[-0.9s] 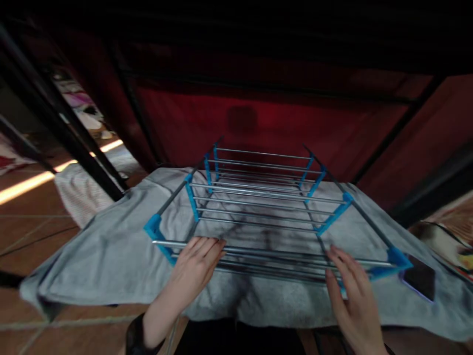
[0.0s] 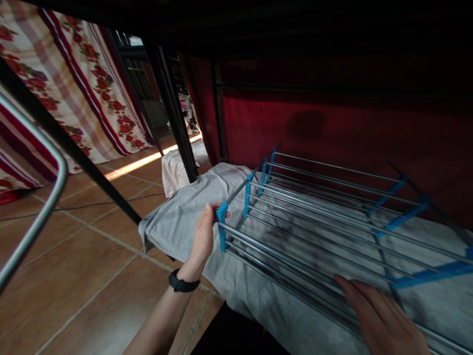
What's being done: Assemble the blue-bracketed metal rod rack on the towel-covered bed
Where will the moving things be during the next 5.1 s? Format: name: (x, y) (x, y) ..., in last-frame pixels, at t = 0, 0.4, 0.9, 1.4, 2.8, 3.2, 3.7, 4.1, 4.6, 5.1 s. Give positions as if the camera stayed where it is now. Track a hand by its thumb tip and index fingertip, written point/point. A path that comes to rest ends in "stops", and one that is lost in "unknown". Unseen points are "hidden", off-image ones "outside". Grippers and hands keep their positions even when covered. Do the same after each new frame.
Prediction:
left hand: (209, 206)/(222, 210) (213, 201)/(229, 215) (212, 201)/(230, 212) (218, 201)/(231, 214) (222, 208)/(230, 213) (221, 208)/(231, 212) (221, 208)/(231, 213) (221, 208)/(231, 214) (221, 206)/(232, 215) (222, 206)/(229, 219)
right hand: (366, 309)/(339, 280) (367, 309)/(341, 281) (319, 290)/(298, 263) (257, 250)/(246, 236) (231, 230)/(227, 226) (230, 230)/(227, 226) (232, 227)/(230, 227) (232, 227)/(232, 228) (236, 229)/(233, 228) (236, 229)/(231, 214)

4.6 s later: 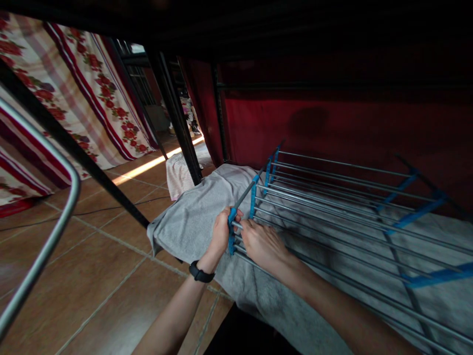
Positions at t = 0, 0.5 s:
right hand: (244, 230)/(241, 230) (245, 231)/(238, 215)

